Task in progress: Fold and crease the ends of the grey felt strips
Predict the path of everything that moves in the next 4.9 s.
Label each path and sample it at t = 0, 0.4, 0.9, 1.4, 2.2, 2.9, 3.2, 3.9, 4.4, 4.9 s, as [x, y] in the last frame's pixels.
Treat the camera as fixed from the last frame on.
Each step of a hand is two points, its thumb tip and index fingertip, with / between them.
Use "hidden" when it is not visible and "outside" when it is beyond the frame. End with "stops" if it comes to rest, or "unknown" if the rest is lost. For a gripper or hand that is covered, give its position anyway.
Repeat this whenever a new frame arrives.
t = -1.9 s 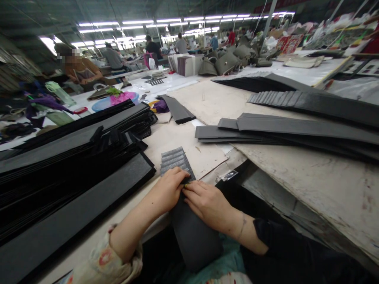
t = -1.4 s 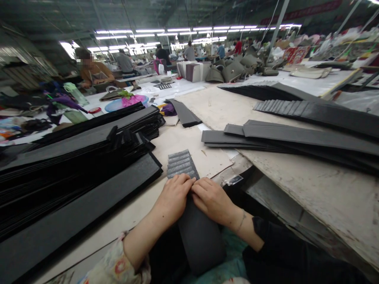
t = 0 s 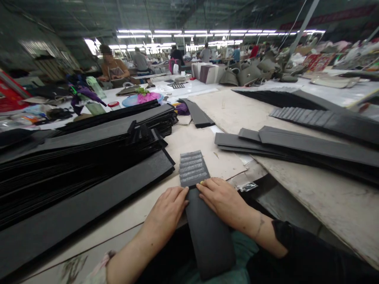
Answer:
left hand: [187, 201]/[191, 190] [183, 201]/[189, 191] [188, 181]/[186, 181] [201, 181]/[205, 169] [202, 186]/[209, 180] [190, 192]/[193, 178] [191, 191]/[196, 181] [187, 194]/[191, 185] [180, 177]/[185, 173] [190, 175]/[189, 170]
right hand: [202, 196]/[197, 188] [203, 198]/[200, 191] [204, 196]/[202, 192] [205, 195]/[202, 190] [205, 196]/[202, 189] [200, 186]/[196, 176] [199, 186]/[197, 179] [196, 191]/[196, 185] stops

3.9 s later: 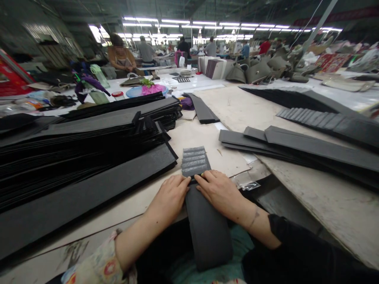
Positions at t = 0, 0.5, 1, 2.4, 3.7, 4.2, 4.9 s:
left hand: [188, 190]/[192, 181] [182, 173]/[186, 169] [192, 171]/[191, 167] [203, 175]/[208, 172] [192, 183]/[191, 178] [185, 186]/[188, 180] [190, 170]/[185, 167]
right hand: [198, 188]/[197, 181] [199, 188]/[197, 180] [201, 187]/[197, 180] [208, 174]/[207, 163] [195, 181]/[192, 178] [198, 182]/[199, 179] [200, 188]/[201, 184]

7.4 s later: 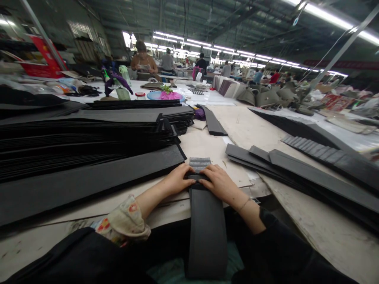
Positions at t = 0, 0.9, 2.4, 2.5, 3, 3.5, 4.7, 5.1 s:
bundle of grey felt strips: [207, 217] [208, 218] [208, 223] [208, 223] [209, 225] [210, 223] [207, 220] [207, 220]
left hand: [195, 182]/[195, 174] [189, 186]/[193, 183] [209, 177]/[215, 173] [207, 177]/[213, 172] [209, 177]/[214, 178] [211, 180]/[214, 180] [201, 185]/[199, 180] [193, 183]/[197, 181]
right hand: [201, 181]/[200, 175] [204, 180]/[206, 185] [211, 190]/[211, 190] [211, 190]/[211, 190] [212, 190]/[210, 190] [217, 180]/[216, 169] [204, 183]/[202, 180] [203, 182]/[198, 178]

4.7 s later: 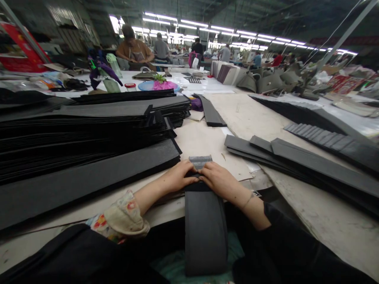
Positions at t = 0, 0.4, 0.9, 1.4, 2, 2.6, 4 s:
left hand: [198, 181]/[196, 176] [189, 180]/[194, 177] [191, 166]/[195, 164] [202, 166]/[198, 164] [205, 168]/[211, 166] [209, 171]/[212, 170] [195, 175]/[196, 173]
right hand: [201, 178]/[199, 176] [200, 178]/[195, 174] [200, 179]/[198, 177] [201, 180]/[201, 179] [204, 179]/[203, 181] [216, 171]/[215, 159] [200, 174]/[201, 174]

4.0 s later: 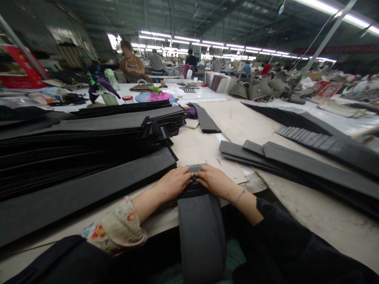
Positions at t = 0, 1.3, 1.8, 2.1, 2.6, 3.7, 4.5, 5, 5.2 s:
bundle of grey felt strips: [201, 223] [194, 219] [195, 219] [195, 219] [198, 220] [198, 221] [196, 217] [339, 175] outside
left hand: [192, 181]/[193, 179] [201, 168]/[207, 165] [202, 172]/[206, 173] [202, 170]/[208, 168] [194, 174]/[196, 168] [178, 179]/[184, 176] [183, 224]/[186, 202] unknown
right hand: [197, 180]/[197, 180] [204, 177]/[202, 179] [206, 178]/[202, 178] [206, 172]/[207, 158] [200, 174]/[199, 166] [203, 173]/[203, 176] [213, 227]/[208, 198] unknown

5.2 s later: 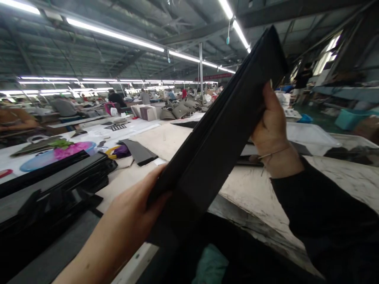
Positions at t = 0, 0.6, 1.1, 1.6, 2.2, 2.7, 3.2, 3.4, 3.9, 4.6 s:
bundle of grey felt strips: [213, 150] [238, 171] [215, 168] [209, 176] [209, 176] [209, 176] [209, 176] [209, 176] [211, 184] [210, 184]
staggered stack of grey felt strips: [249, 159] [249, 159] [249, 159] [214, 148] [212, 152] [208, 155] [202, 157] [199, 156] [192, 161] [189, 167]
left hand: [166, 195]/[165, 166] [212, 184]/[215, 173] [201, 172]/[204, 162] [204, 192]/[206, 184] [211, 201]/[213, 187] [211, 201]/[212, 186] [210, 203]/[211, 185] [212, 207]/[212, 186] [214, 210]/[218, 196] [213, 210]/[219, 207]
right hand: [264, 87]/[250, 80] [280, 141]/[270, 138] [246, 150]/[244, 159] [210, 144]/[216, 148] [216, 156]/[219, 156] [208, 152]/[210, 155] [205, 149]/[208, 157] [210, 153]/[210, 156] [207, 164]/[202, 156] [216, 195]/[200, 165]

